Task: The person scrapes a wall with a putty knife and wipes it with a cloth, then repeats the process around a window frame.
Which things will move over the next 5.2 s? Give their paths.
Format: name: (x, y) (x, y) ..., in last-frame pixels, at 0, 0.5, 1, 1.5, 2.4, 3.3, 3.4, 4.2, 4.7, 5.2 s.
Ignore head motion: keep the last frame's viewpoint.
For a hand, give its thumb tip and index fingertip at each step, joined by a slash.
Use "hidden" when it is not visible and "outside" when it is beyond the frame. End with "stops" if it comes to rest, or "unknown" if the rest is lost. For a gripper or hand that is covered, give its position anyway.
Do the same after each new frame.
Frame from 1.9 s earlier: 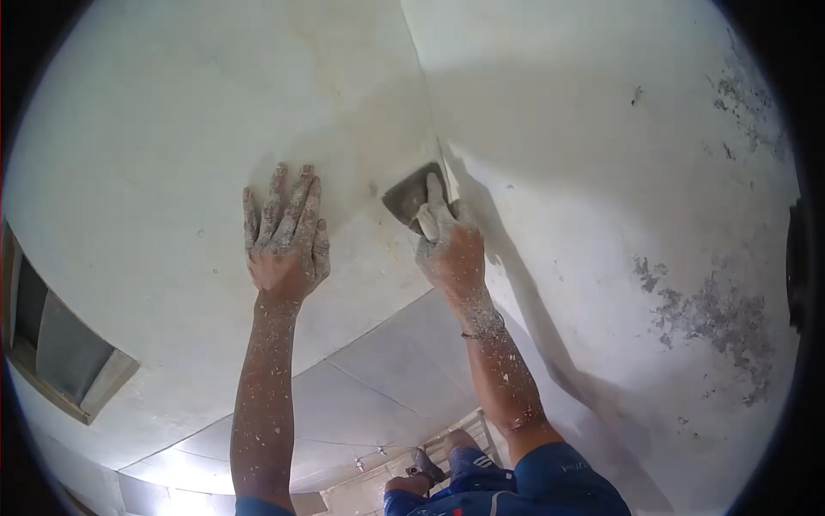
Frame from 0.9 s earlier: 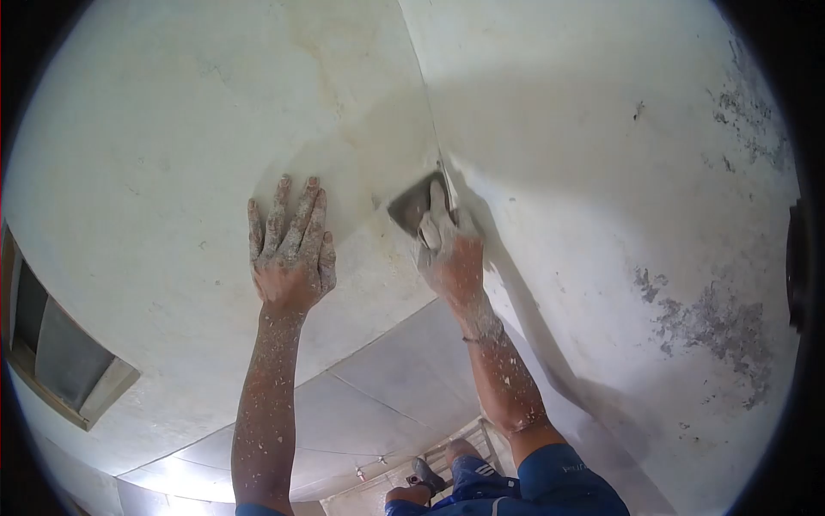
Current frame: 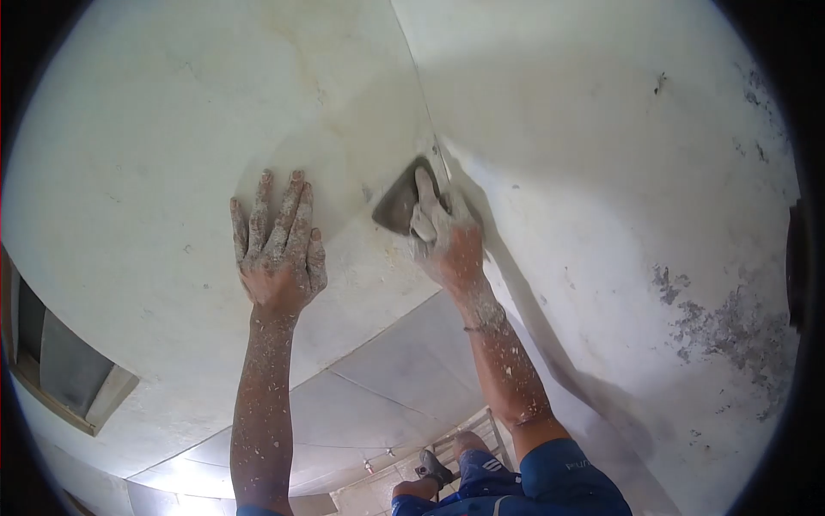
putty knife with yellow handle: (406, 206) (408, 190) (414, 242) (419, 257) (402, 196) (449, 350) (459, 369) (401, 433) (439, 357) (493, 242)
folded whitish sanding cloth: (421, 224) (422, 211) (425, 261) (420, 278) (404, 218) (457, 365) (466, 383) (427, 464) (502, 406) (550, 422)
right hand: (417, 213)/(418, 166) (422, 205)/(423, 157) (423, 268)/(429, 214) (437, 287)/(437, 243) (428, 255)/(418, 209) (439, 355)/(438, 352) (450, 367)/(445, 367) (396, 444)/(391, 431) (477, 411)/(488, 391) (537, 423)/(541, 409)

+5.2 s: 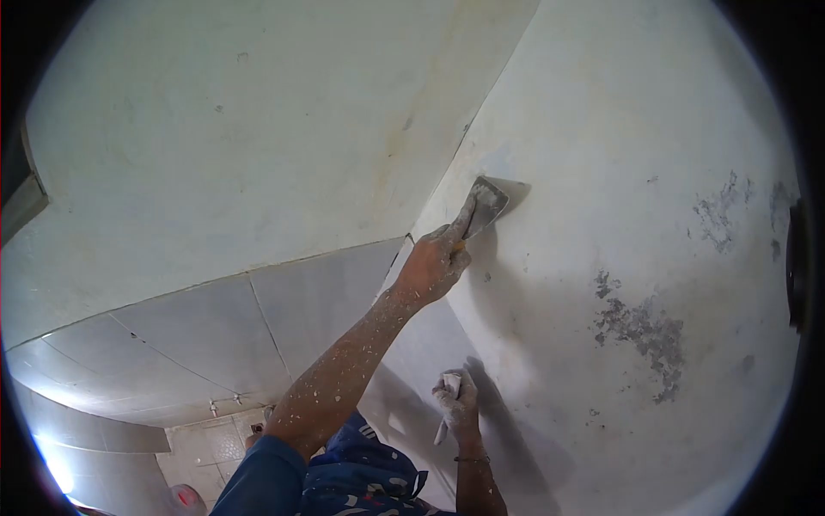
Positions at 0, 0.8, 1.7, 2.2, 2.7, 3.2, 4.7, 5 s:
putty knife with yellow handle: (478, 214) (491, 213) (386, 267) (415, 244) (453, 210) (477, 189) (446, 259) (458, 199)
folded whitish sanding cloth: (450, 392) (436, 390) (549, 27) (538, 114) (508, 130) (504, 132) (462, 297) (474, 246)
left hand: (464, 257)/(467, 199) (483, 260)/(472, 197) (362, 297)/(375, 246) (409, 272)/(409, 228) (442, 239)/(446, 196) (477, 231)/(467, 183) (444, 282)/(460, 287) (381, 224)/(374, 193)
right hand: (437, 390)/(444, 377) (422, 389)/(426, 380) (559, 33)/(545, 1) (549, 122)/(532, 98) (526, 124)/(503, 105) (521, 126)/(498, 107) (438, 305)/(457, 277) (494, 248)/(470, 197)

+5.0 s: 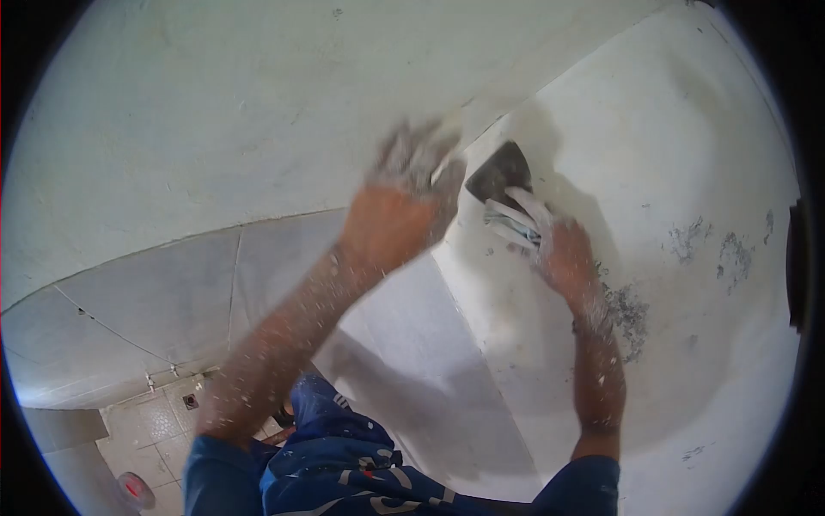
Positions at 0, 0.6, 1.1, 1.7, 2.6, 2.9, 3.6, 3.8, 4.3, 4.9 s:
putty knife with yellow handle: (504, 183) (510, 169) (495, 172) (473, 191) (464, 190) (479, 168) (489, 150) (504, 138) (475, 169) (449, 186)
folded whitish sanding cloth: (512, 226) (498, 200) (480, 198) (474, 208) (468, 208) (477, 190) (485, 170) (509, 156) (478, 189) (452, 204)
left hand: (454, 193)/(455, 163) (307, 132)/(323, 87) (263, 158)/(274, 121) (252, 161)/(255, 123) (244, 163)/(253, 129) (245, 165)/(246, 126) (244, 171)/(244, 131) (242, 172)/(240, 133) stops
right hand: (527, 230)/(517, 184) (517, 199)/(511, 166) (498, 201)/(495, 167) (501, 217)/(482, 173) (488, 227)/(471, 188) (506, 199)/(501, 168) (510, 185)/(503, 150) (507, 185)/(484, 153) (501, 200)/(500, 160) (477, 226)/(476, 182)

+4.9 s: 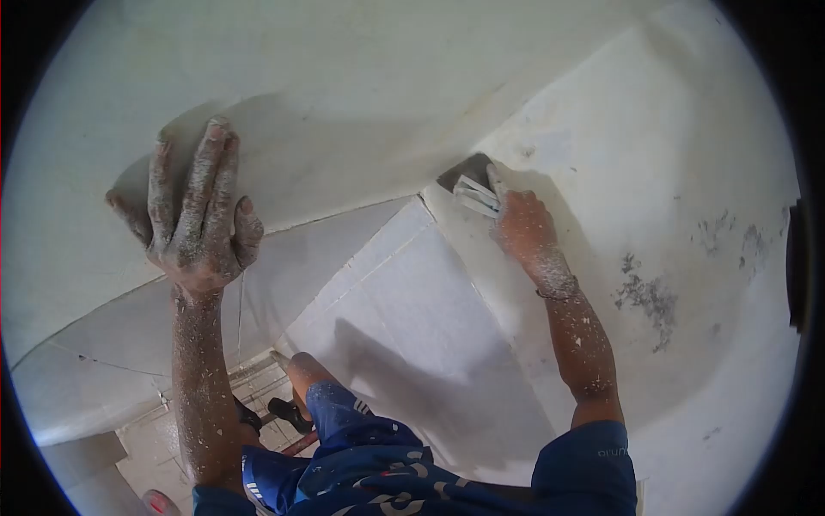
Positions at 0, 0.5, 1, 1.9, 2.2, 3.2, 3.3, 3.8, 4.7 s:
putty knife with yellow handle: (473, 177) (559, 152) (529, 137) (508, 159) (406, 268) (344, 363) (339, 359) (436, 282) (487, 131)
folded whitish sanding cloth: (477, 196) (542, 183) (511, 165) (487, 190) (411, 291) (353, 377) (347, 373) (437, 313) (467, 141)
left hand: (242, 190)/(231, 134) (235, 191)/(234, 144) (227, 199)/(225, 153) (225, 197)/(224, 144) (280, 326)/(277, 296) (349, 413)/(338, 389) (350, 413)/(338, 387) (386, 360)/(369, 339) (525, 48)/(561, 38)
right hand: (506, 219)/(502, 172) (575, 187)/(558, 148) (547, 180)/(540, 148) (511, 195)/(508, 162) (397, 298)/(401, 274) (345, 381)/(334, 370) (339, 384)/(328, 374) (423, 318)/(439, 278) (470, 171)/(503, 128)

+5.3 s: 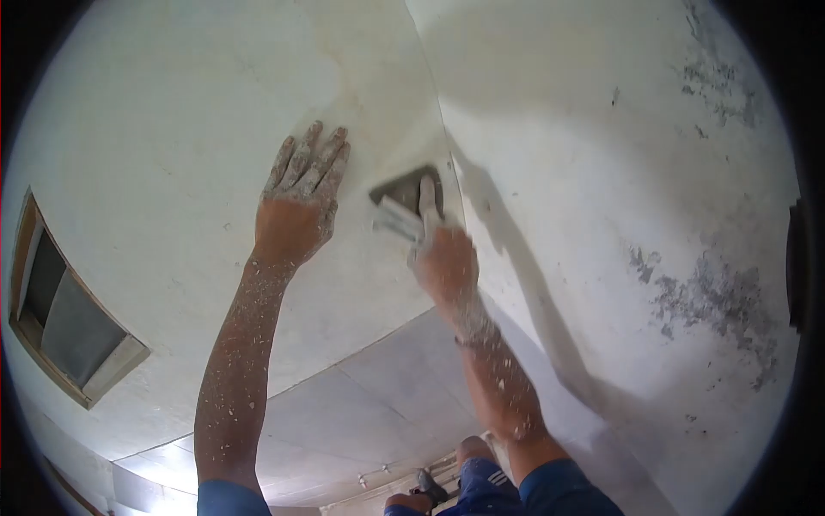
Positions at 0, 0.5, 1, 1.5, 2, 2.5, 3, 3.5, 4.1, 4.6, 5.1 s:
putty knife with yellow handle: (414, 199) (410, 209) (414, 208) (416, 192) (420, 185) (421, 176) (423, 206) (430, 217) (425, 222) (413, 162) (421, 168)
folded whitish sanding cloth: (400, 221) (403, 237) (409, 236) (412, 220) (416, 211) (415, 200) (413, 231) (417, 237) (411, 243) (396, 181) (408, 185)
right hand: (423, 253)/(432, 196) (419, 246)/(424, 184) (421, 244)/(426, 185) (422, 224)/(432, 170) (425, 222)/(434, 170) (437, 212)/(443, 155) (436, 244)/(439, 188) (449, 252)/(449, 198) (440, 257)/(441, 204) (430, 192)/(434, 143) (413, 201)/(424, 151)

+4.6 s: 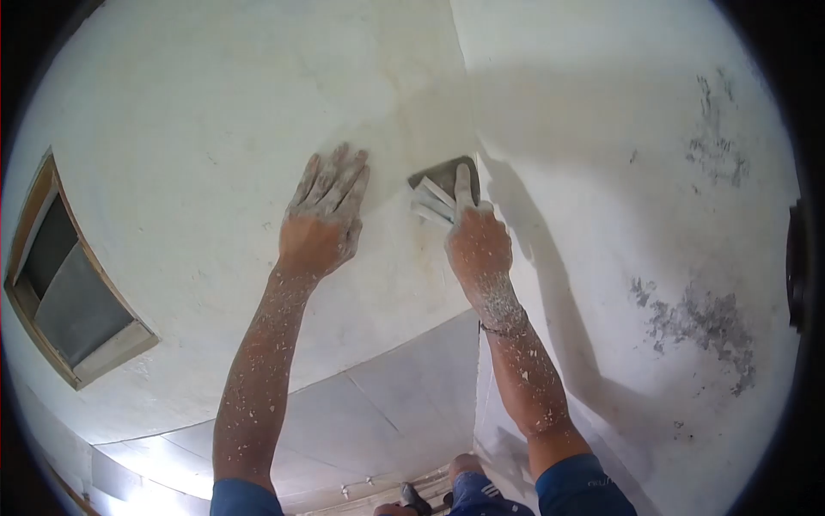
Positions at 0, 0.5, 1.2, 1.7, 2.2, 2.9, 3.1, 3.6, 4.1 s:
putty knife with yellow handle: (450, 187) (459, 194) (452, 191) (448, 196) (443, 171) (446, 168) (445, 170) (444, 161) (442, 173)
folded whitish sanding cloth: (433, 203) (445, 208) (421, 212) (416, 215) (408, 189) (410, 188) (410, 191) (406, 178) (406, 190)
left hand: (347, 204)/(370, 162) (349, 217)/(370, 178) stops
right hand: (463, 216)/(471, 172) (448, 222)/(463, 178) (450, 228)/(448, 177) (448, 232)/(450, 183) (433, 203)/(438, 155) (441, 198)/(447, 155) (438, 199)/(444, 154) (425, 191)/(443, 144) (434, 193)/(441, 146)

